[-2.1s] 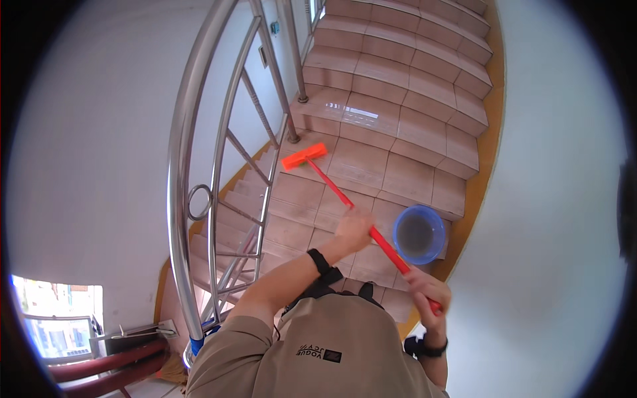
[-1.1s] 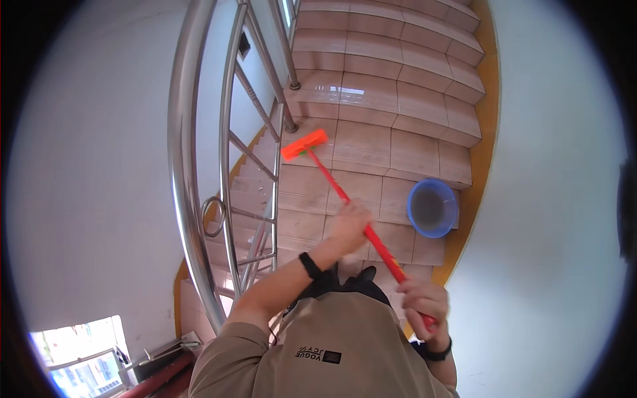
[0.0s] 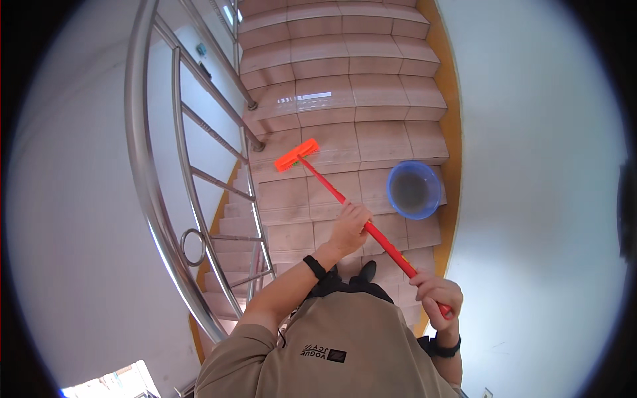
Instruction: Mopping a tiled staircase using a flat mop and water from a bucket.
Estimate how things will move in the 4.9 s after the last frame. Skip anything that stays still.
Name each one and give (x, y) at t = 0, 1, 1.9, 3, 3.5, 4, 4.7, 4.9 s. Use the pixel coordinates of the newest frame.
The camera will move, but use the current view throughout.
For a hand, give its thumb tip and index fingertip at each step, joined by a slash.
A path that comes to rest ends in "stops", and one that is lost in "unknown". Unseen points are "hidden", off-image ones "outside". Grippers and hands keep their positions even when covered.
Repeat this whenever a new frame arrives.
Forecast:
orange scrub brush with long red handle: (338, 196) (442, 235) (347, 205) (267, 199) (267, 197) (274, 200) (286, 203) (298, 201)
left hand: (369, 223)/(368, 220) (443, 269)/(443, 268) (373, 236)/(372, 234) (307, 222)/(296, 224) (300, 220)/(292, 219) (296, 226)/(287, 224) (305, 229)/(296, 230) (320, 231)/(310, 232)
right hand: (424, 301)/(423, 304) (464, 336)/(461, 340) (419, 331)/(420, 329) (322, 321)/(326, 321) (316, 312)/(324, 313) (313, 322)/(320, 320) (319, 336)/(330, 332) (325, 346)/(337, 344)

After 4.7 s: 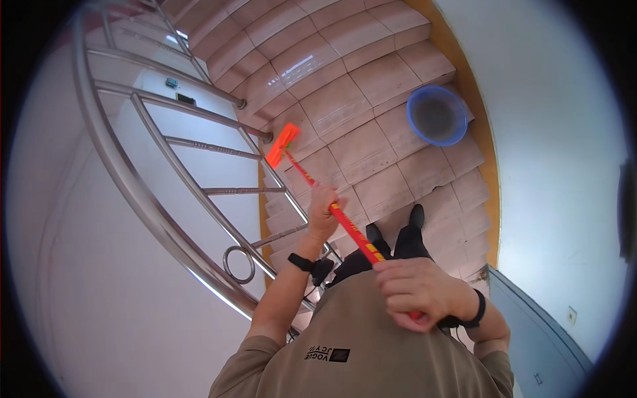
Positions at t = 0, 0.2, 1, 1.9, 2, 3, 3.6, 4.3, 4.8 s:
orange scrub brush with long red handle: (311, 181) (321, 175) (320, 202) (314, 189) (313, 186) (299, 186) (297, 188) (300, 193) (298, 196)
left hand: (344, 199)/(335, 203) (360, 195)/(350, 200) (318, 232)/(317, 216) (373, 322)/(387, 321) (371, 319)/(386, 319) (356, 320)/(374, 328) (355, 320)/(371, 328) (360, 324)/(376, 332) (361, 326)/(377, 331)
right hand: (394, 312)/(404, 305) (402, 322)/(414, 318) (366, 346)/(349, 335) (317, 210)/(322, 194) (316, 209)/(320, 193) (307, 208)/(308, 187) (304, 210)/(306, 188) (307, 216)/(309, 196) (305, 218)/(307, 198)

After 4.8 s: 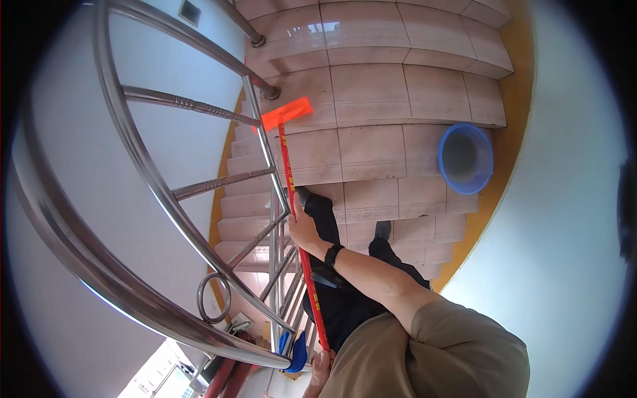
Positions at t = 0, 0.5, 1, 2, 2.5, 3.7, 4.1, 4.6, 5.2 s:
orange scrub brush with long red handle: (291, 186) (290, 187) (294, 186) (294, 173) (296, 166) (308, 180) (298, 184) (292, 180) (291, 183)
left hand: (321, 347)/(334, 354) (317, 347)/(330, 355) (314, 346)/(326, 354) (314, 335)/(328, 345) (318, 330)/(332, 340) (327, 339)/(338, 349) (315, 346)/(327, 355) (301, 345)/(315, 357) (296, 352)/(309, 362)
right hand: (290, 214)/(298, 190) (291, 216)/(301, 190) (290, 216)/(302, 191) (291, 197)/(301, 173) (292, 193)/(303, 169) (303, 203)/(313, 177) (294, 211)/(304, 186) (290, 205)/(299, 180) (285, 210)/(295, 185)

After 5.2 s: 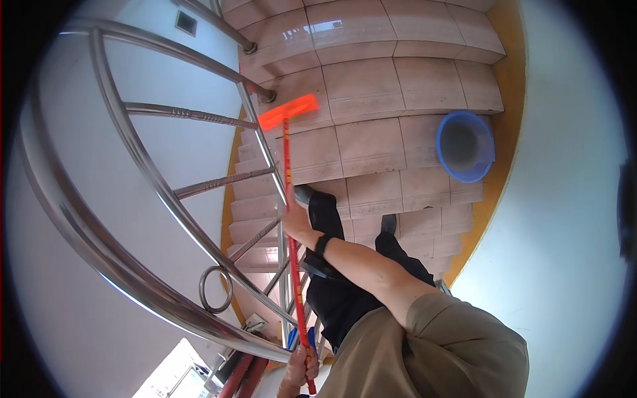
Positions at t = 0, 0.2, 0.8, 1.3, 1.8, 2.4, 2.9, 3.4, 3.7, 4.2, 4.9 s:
orange scrub brush with long red handle: (288, 182) (314, 182) (323, 181) (307, 184) (297, 180) (313, 181) (320, 166) (311, 177) (293, 182) (319, 179) (317, 180)
left hand: (299, 346)/(313, 356) (316, 349)/(326, 359) (319, 350)/(329, 360) (319, 348)/(331, 358) (317, 338)/(330, 348) (325, 341)/(335, 353) (324, 330)/(335, 342) (320, 335)/(333, 346) (316, 339)/(330, 349) (326, 342)/(336, 354) (328, 343)/(338, 342)
right hand: (285, 209)/(294, 184) (306, 211)/(317, 187) (314, 211)/(326, 186) (303, 212)/(312, 188) (296, 201)/(305, 176) (309, 209)/(319, 185) (314, 191)/(324, 166) (307, 199)/(317, 173) (293, 205)/(301, 180) (315, 208)/(327, 183) (314, 188)/(319, 174)

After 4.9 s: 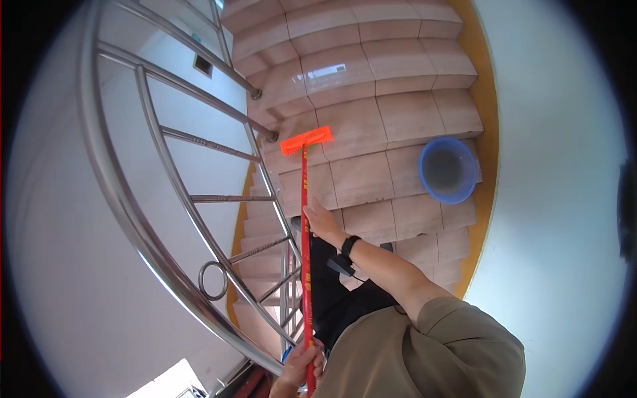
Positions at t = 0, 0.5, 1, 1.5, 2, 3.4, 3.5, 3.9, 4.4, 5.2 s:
orange scrub brush with long red handle: (305, 202) (322, 235) (384, 240) (345, 237) (310, 208) (303, 233) (315, 243) (303, 239) (312, 243) (338, 257)
left hand: (309, 343)/(321, 346) (313, 320)/(307, 277) (388, 260)/(394, 241) (357, 211)/(351, 212) (355, 221)/(348, 224) (317, 215)/(312, 219) (327, 225)/(322, 228) (311, 221)/(306, 223) (319, 227)/(311, 228) (345, 237)/(337, 239)
right hand: (305, 212)/(311, 201) (338, 301)/(335, 268) (409, 328)/(416, 327) (370, 379)/(380, 378) (361, 394)/(367, 393) (339, 363)/(346, 364) (356, 374)/(362, 375) (345, 358)/(353, 360) (370, 356)/(371, 358) (383, 383)/(382, 382)

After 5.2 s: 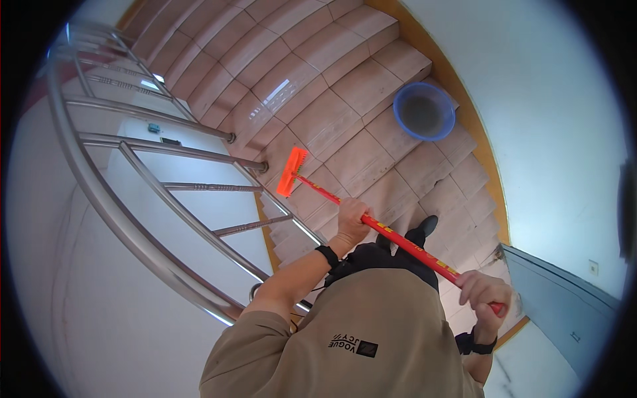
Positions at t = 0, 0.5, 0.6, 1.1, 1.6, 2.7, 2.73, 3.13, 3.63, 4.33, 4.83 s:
left hand: (367, 209)/(362, 213) (372, 212)/(366, 215) (362, 211)/(356, 215) (374, 211)/(370, 213) (355, 215)/(349, 219) (355, 220)/(349, 222) (351, 221)/(345, 223) (356, 228)/(349, 231) (369, 222)/(363, 225) (362, 206)/(356, 211) (372, 212)/(370, 212)
right hand: (474, 305)/(474, 307) (480, 308)/(481, 310) (467, 306)/(469, 309) (487, 306)/(486, 307) (466, 302)/(469, 301) (463, 275)/(465, 276) (459, 278)/(459, 278) (460, 288)/(459, 287) (471, 297)/(470, 295) (452, 300)/(451, 300) (461, 310)/(459, 309)

